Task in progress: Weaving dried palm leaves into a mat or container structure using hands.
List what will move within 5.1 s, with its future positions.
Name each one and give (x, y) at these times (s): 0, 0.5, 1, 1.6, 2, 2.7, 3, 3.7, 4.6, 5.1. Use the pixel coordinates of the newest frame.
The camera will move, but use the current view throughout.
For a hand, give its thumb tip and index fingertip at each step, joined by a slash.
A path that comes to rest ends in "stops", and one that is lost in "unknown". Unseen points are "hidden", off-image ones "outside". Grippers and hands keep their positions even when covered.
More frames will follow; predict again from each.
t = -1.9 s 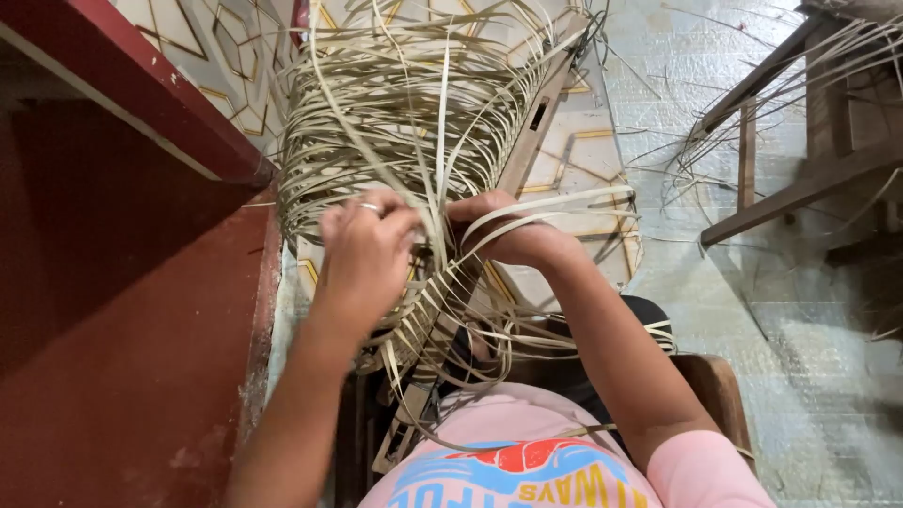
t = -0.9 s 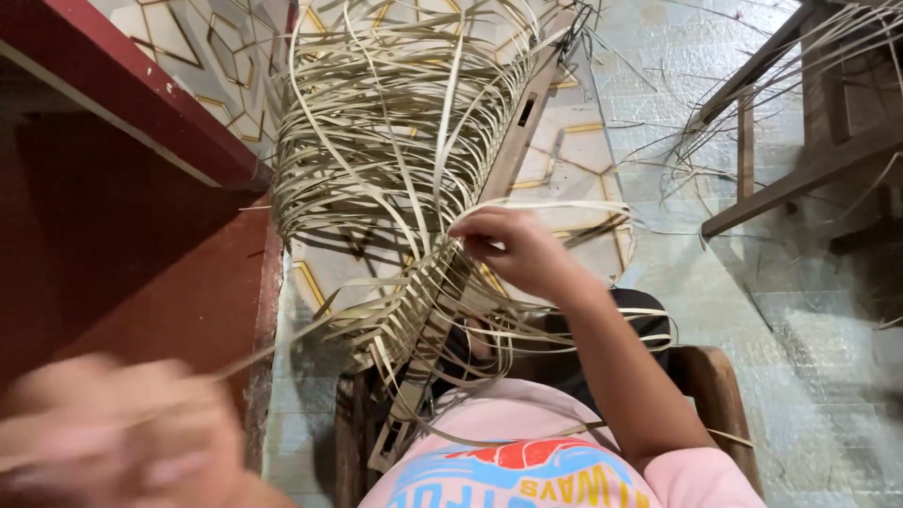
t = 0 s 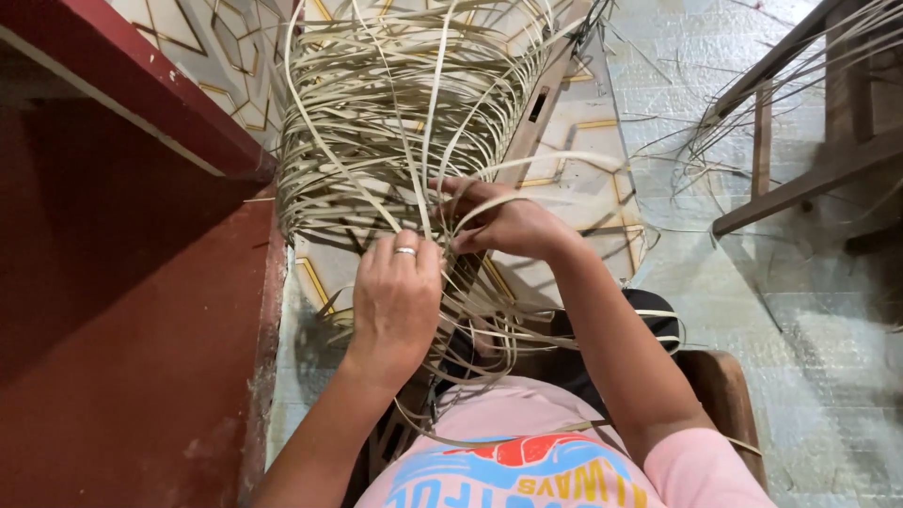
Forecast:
left hand: (436, 254)/(428, 261) (423, 269)/(410, 275) (390, 283)/(395, 285) (406, 284)/(400, 288) (411, 292)/(406, 286) (399, 284)/(398, 275) (401, 284)/(407, 274) (374, 265)/(396, 271) (415, 271)/(409, 270) (412, 270)/(407, 271)
right hand: (450, 254)/(439, 186) (447, 202)/(450, 183) (451, 255)/(442, 233) (443, 260)/(445, 255) (439, 264)/(440, 258) (448, 216)/(451, 204) (448, 267)/(445, 256) (406, 250)/(407, 243) (423, 295)/(425, 294) (432, 278)/(429, 280)

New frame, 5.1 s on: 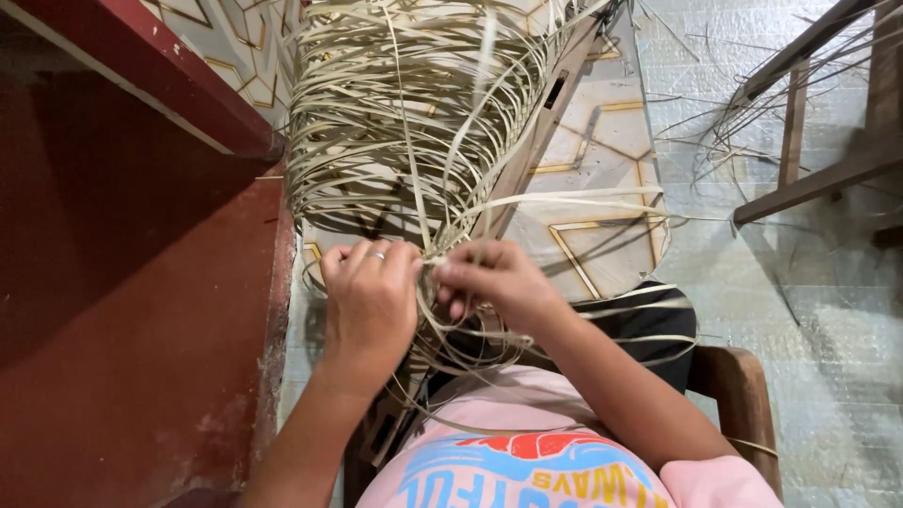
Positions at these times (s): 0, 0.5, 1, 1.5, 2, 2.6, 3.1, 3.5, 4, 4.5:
left hand: (419, 264)/(414, 264) (421, 260)/(423, 251) (420, 250)/(423, 249) (423, 256)/(423, 253) (431, 249)/(426, 247) (431, 250)/(437, 259) (426, 277)/(417, 281) (428, 267)/(427, 263) (431, 268)/(425, 271) (434, 262)/(424, 271)
right hand: (441, 272)/(437, 273) (440, 244)/(437, 247) (442, 296)/(443, 288) (450, 267)/(450, 265) (434, 252)/(452, 243) (454, 290)/(464, 256) (443, 290)/(447, 293) (475, 262)/(484, 234) (467, 269)/(460, 243) (453, 277)/(455, 284)

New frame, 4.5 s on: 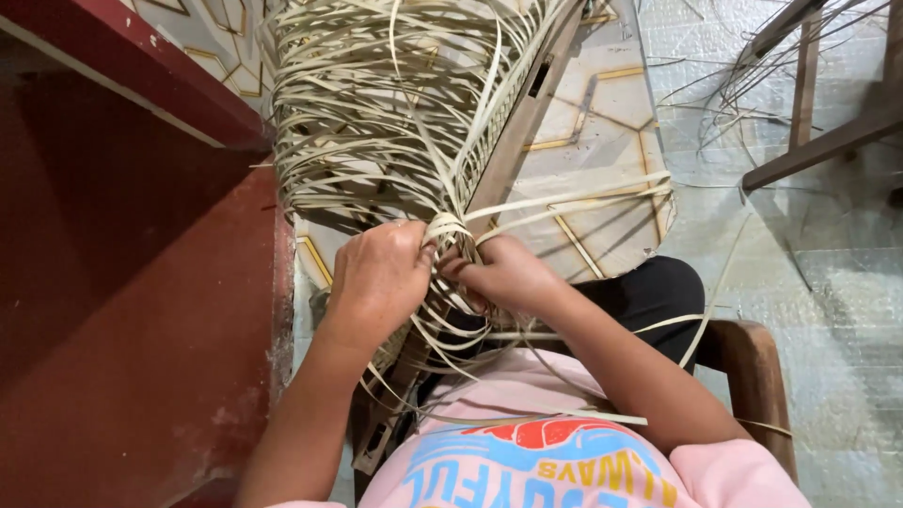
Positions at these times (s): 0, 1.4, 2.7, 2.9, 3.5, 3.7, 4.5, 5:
left hand: (427, 251)/(417, 260) (428, 242)/(419, 253) (447, 237)/(435, 249) (444, 232)/(437, 244) (443, 231)/(437, 238) (436, 222)/(444, 216) (439, 217)/(447, 242) (439, 135)/(449, 147)
right hand: (448, 265)/(451, 272) (462, 266)/(485, 247) (445, 286)/(473, 266) (475, 252)/(500, 250) (443, 208)/(458, 192) (481, 235)/(490, 222) (560, 265)/(593, 228) (547, 258)/(531, 255)

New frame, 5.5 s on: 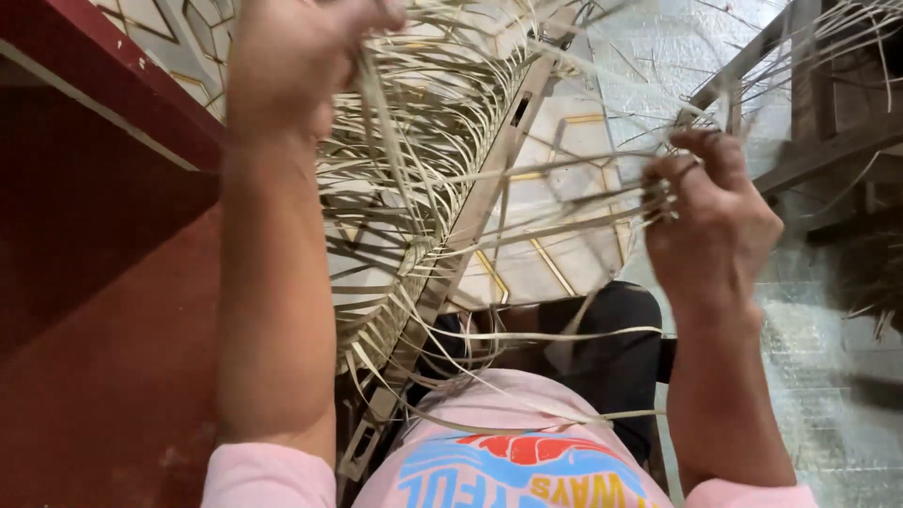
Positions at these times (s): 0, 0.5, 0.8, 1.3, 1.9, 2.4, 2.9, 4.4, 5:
dried palm leaf weaving: (402, 181) (406, 178) (400, 178) (399, 175) (399, 177) (389, 175) (382, 177) (384, 181) (401, 192)
left hand: (398, 14)/(375, 20) (392, 108)/outside (463, 268)/(485, 268) (482, 329)/(480, 265) (456, 366)/(481, 316) (369, 269)/(390, 262) (362, 280)/(375, 276) (430, 315)/(468, 318) (466, 396)/(462, 418)
right hand: (647, 176)/(652, 162) (623, 345)/(605, 280) (567, 248)/(558, 240) (614, 161)/(606, 139) (476, 201)/(459, 186) (435, 219)/(434, 209) (426, 247)/(421, 233) (427, 238)/(418, 216) outside

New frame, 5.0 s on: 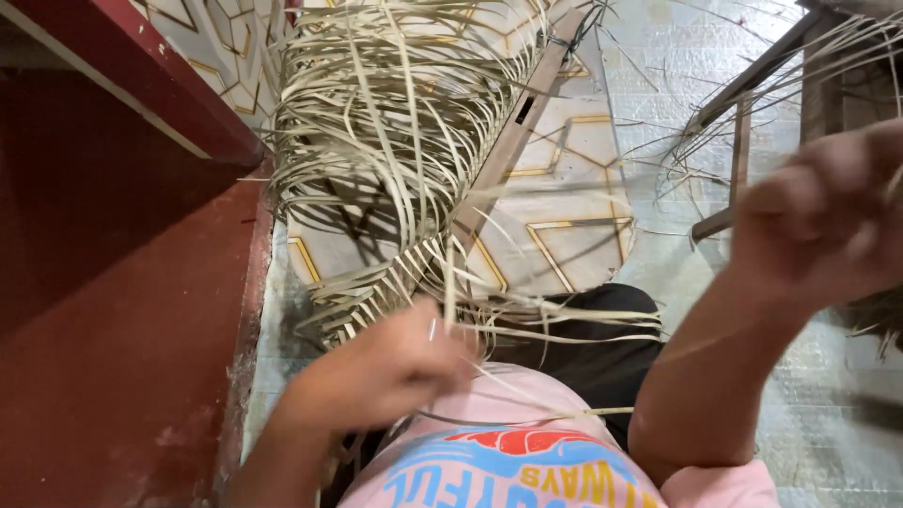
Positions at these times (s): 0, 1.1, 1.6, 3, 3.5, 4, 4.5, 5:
dried palm leaf weaving: (405, 172) (388, 187) (377, 206) (355, 207) (356, 191) (331, 189) (378, 182) (384, 174)
left hand: (458, 374)/(454, 396) (434, 224)/(442, 224) (252, 133)/(109, 135) (397, 290)/(411, 279) (130, 146)/(130, 154) (370, 289)/(405, 291) (420, 226)/(414, 241) (391, 245)/(397, 261)
right hand: outside (440, 243)/(439, 233) (470, 257)/(463, 252) (451, 313)/(453, 309) (473, 314)/(471, 314) (517, 274)/(484, 274) (444, 234)/(440, 184) (442, 223)/(439, 215)

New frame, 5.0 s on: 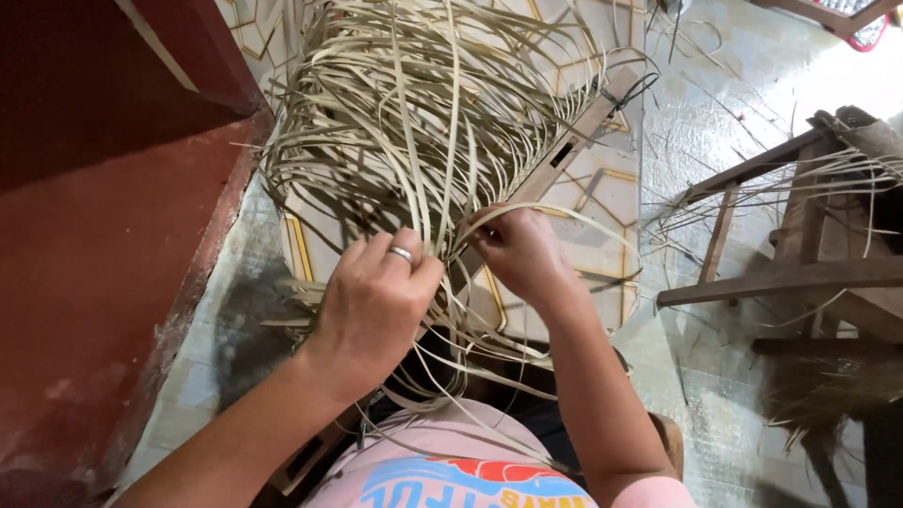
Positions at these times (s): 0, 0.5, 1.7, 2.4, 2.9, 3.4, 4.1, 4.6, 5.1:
left hand: (417, 257)/(420, 276) (393, 254)/(393, 239) (395, 259)/(388, 263) (388, 262)/(390, 282) (400, 265)/(397, 286) (406, 275)/(406, 294) (350, 255)/(386, 272) (428, 269)/(420, 280) (414, 260)/(424, 255)
right hand: (465, 242)/(462, 233) (556, 146)/(557, 147) (581, 166)/(589, 140) (445, 275)/(435, 259) (406, 261)/(405, 254) (421, 325)/(426, 326) (420, 301)/(429, 307) (446, 266)/(439, 268) (432, 245)/(433, 240)

